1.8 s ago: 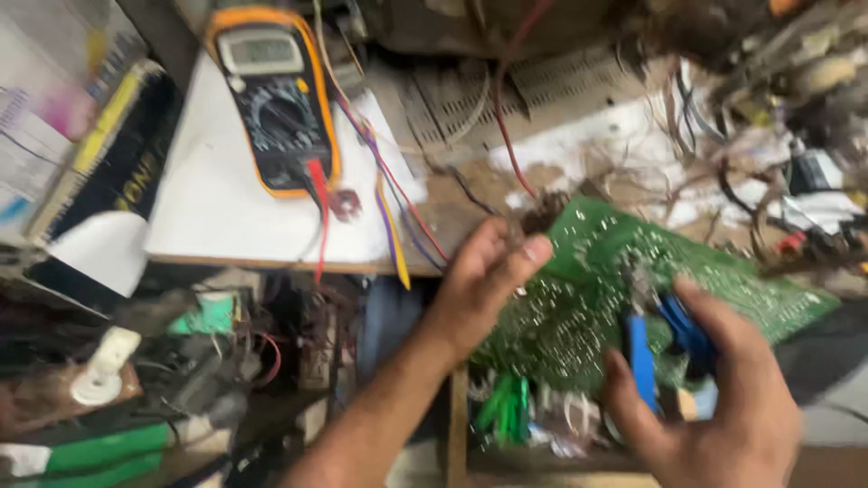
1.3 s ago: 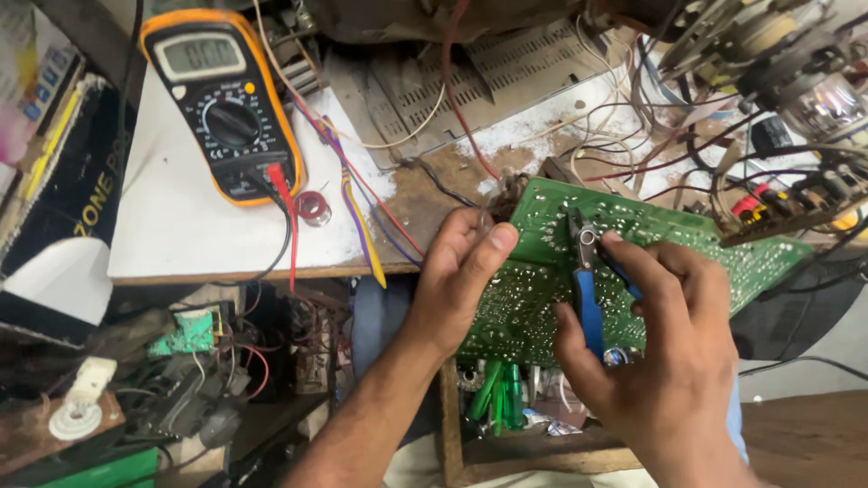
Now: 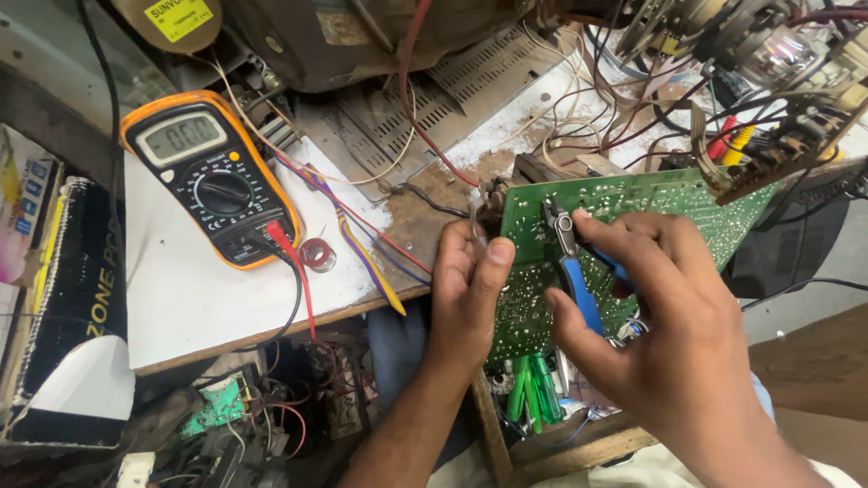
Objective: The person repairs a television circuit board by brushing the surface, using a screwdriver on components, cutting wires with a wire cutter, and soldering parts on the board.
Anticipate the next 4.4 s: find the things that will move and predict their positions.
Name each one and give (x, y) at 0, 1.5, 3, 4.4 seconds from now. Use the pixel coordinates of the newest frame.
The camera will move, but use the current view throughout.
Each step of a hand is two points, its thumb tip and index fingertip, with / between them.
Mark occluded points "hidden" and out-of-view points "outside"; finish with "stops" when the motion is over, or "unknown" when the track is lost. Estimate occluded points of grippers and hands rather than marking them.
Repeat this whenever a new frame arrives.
green circuit board: (610, 258) (613, 263) (617, 261) (641, 263)
blue-handled wire cutter: (575, 268) (593, 269) (663, 210) (612, 382)
right hand: (559, 300)/(586, 218) (583, 290)/(592, 219) (662, 255)/(631, 205) (619, 411)/(618, 372)

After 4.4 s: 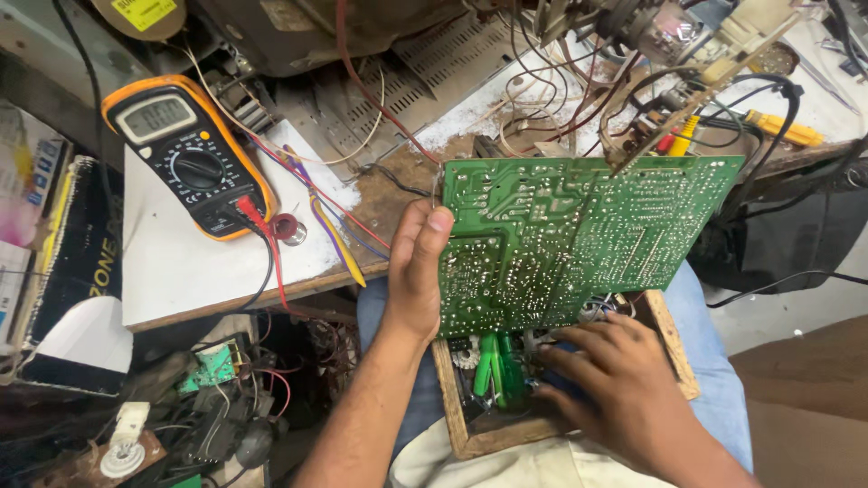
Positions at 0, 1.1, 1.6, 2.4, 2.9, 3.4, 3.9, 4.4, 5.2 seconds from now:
green circuit board: (576, 241) (550, 200) (509, 209) (491, 175) (491, 175) (496, 175) (494, 169) (485, 165) (483, 157)
blue-handled wire cutter: (563, 359) (564, 341) stops
yellow soldering iron: hidden hidden hidden hidden outside (840, 152) (722, 184) (627, 210) (619, 215)
flyback transformer with red lead: hidden (415, 146) hidden hidden hidden (395, 159) stops
left hand: (438, 217)/(452, 214) (433, 190)/(499, 87) (409, 253)/(497, 72) (407, 239)/(487, 75) (402, 240)/(492, 84) (408, 239)/(490, 80) (414, 235)/(491, 71) (413, 233)/(487, 66) (412, 236)/(491, 63)
right hand: (559, 384)/(557, 346) (637, 209)/(661, 152) (605, 201)/(638, 121) (867, 153)/outside outside unknown

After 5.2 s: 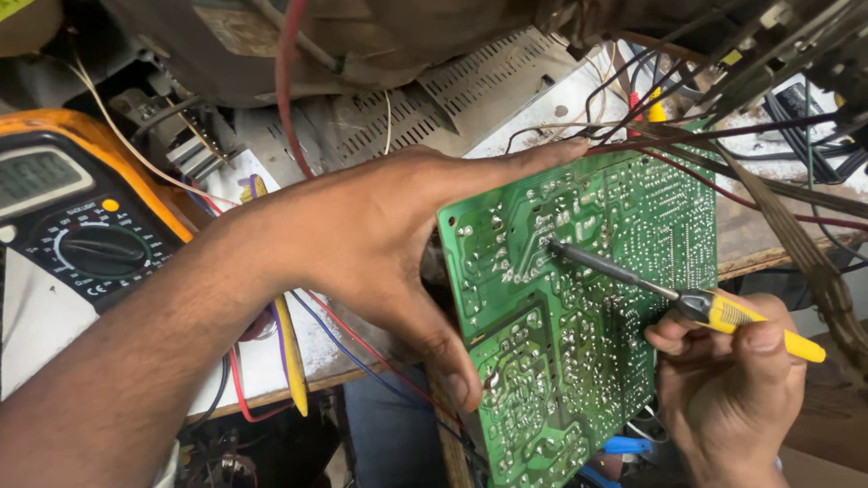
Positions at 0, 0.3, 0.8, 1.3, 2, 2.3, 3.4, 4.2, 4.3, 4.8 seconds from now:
yellow soldering iron: (694, 305) (691, 307) (692, 309) (689, 323) (687, 326) (689, 327) (706, 320) (707, 301) (711, 299) (708, 286)
left hand: (459, 405)/(591, 133) (453, 397)/(569, 136) (457, 394)/(573, 143) (455, 394)/(578, 143) (458, 396)/(578, 142) (454, 401)/(579, 144) (451, 407)/(575, 147) (455, 409)/(582, 143) stops
right hand: (769, 338)/(715, 341) (765, 341)/(715, 333) (766, 345)/(719, 330) (766, 348)/(720, 337) (765, 351)/(721, 340) (763, 357)/(723, 340) (787, 351)/(752, 328) (779, 329)/(739, 303) (784, 329)/(741, 299) (791, 323)/(733, 305)

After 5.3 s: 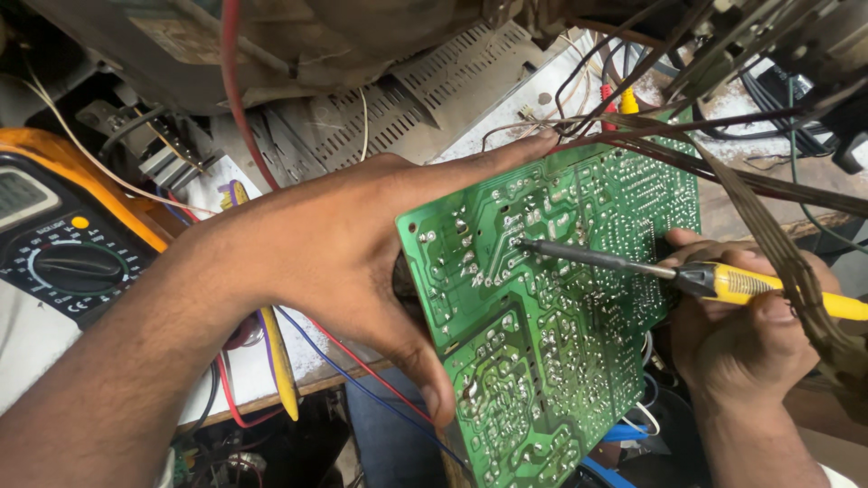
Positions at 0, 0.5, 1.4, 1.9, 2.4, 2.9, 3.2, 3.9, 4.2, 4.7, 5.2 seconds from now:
yellow soldering iron: (696, 278) (702, 285) (672, 276) (668, 277) (660, 289) (659, 293) (671, 291) (704, 281) (701, 281) (699, 282) (699, 295)
right hand: (775, 317)/(730, 289) (799, 342)/(738, 297) (780, 325)/(714, 282) (767, 326)/(712, 286) (746, 341)/(705, 288) (746, 341)/(700, 292) (758, 344)/(715, 291) (783, 309)/(733, 286) (776, 309)/(731, 286) (776, 307)/(732, 289) (779, 314)/(730, 291)

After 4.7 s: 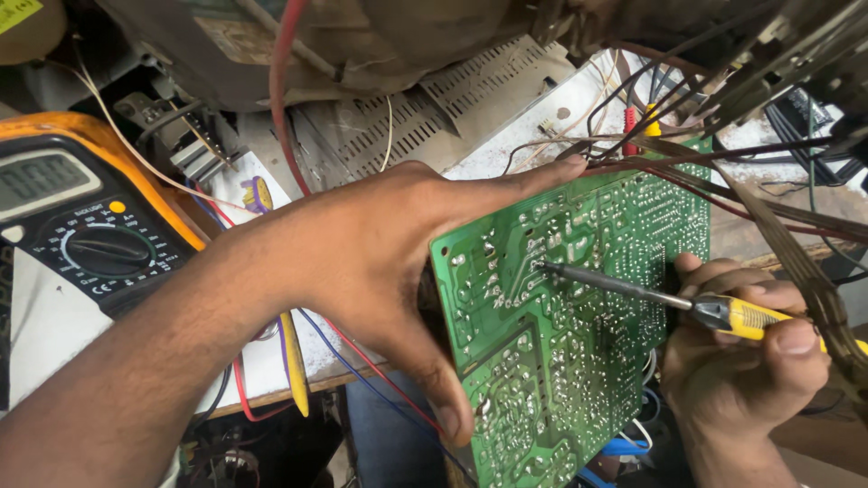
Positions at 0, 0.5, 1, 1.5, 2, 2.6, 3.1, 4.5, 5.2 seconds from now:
green circuit board: (570, 312) (569, 310) (569, 310) (568, 313) (569, 315) (569, 318) (568, 317) (605, 343) (583, 277)
yellow soldering iron: (708, 310) (707, 323) (713, 324) (701, 328) (701, 330) (700, 333) (693, 333) (703, 324) (679, 317)
left hand: (450, 431)/(581, 155) (452, 430)/(583, 160) (451, 429)/(587, 159) (448, 429)/(580, 160) (448, 434)/(581, 157) (447, 443)/(580, 158) (447, 443)/(585, 161) (582, 228)/(625, 185) (530, 187)/(592, 119)
right hand: (784, 341)/(740, 320) (787, 349)/(738, 322) (786, 351)/(736, 324) (778, 350)/(729, 328) (776, 351)/(728, 329) (779, 352)/(729, 330) (775, 358)/(725, 331) (782, 350)/(743, 321) (757, 350)/(729, 314)

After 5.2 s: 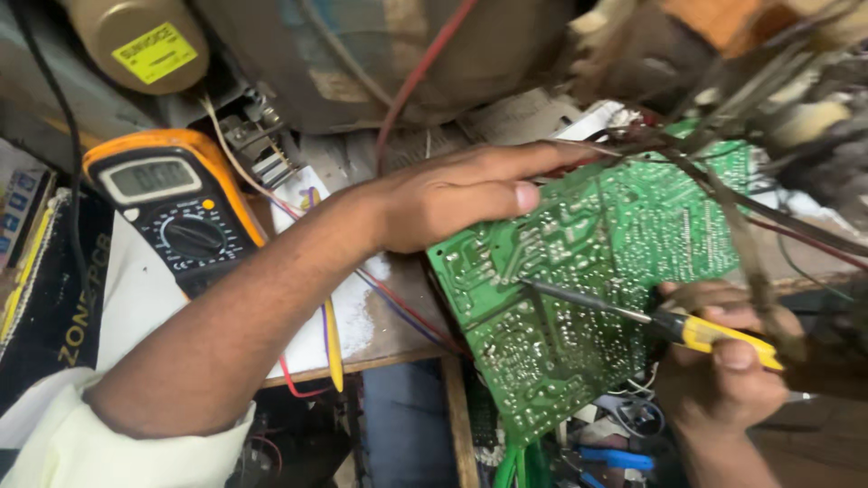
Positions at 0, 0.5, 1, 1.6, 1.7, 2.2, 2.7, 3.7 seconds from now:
green circuit board: (576, 278) (603, 267) (606, 269) (603, 235) (608, 237) (594, 234) (594, 233) (571, 240)
yellow soldering iron: (667, 325) (682, 325) (704, 335) (700, 274) (703, 271) (674, 264) (674, 264) (680, 279)
flyback transformer with red lead: hidden hidden hidden (412, 278) (430, 318) (476, 382) (451, 309) hidden
left hand: (533, 201)/(588, 150) (537, 191)/(575, 148) (534, 221)/(528, 166) (289, 67)/(454, 224) (341, 103)/(482, 258) (487, 141)/(541, 308) (407, 73)/(511, 267) (427, 224)/(413, 201)
right hand: (732, 353)/(712, 324) (742, 355)/(721, 332) (748, 360)/(717, 338) (765, 274)/(739, 240) (760, 260)/(735, 223) (684, 232)/(624, 237) (688, 227)/(638, 224) (746, 298)/(721, 288)

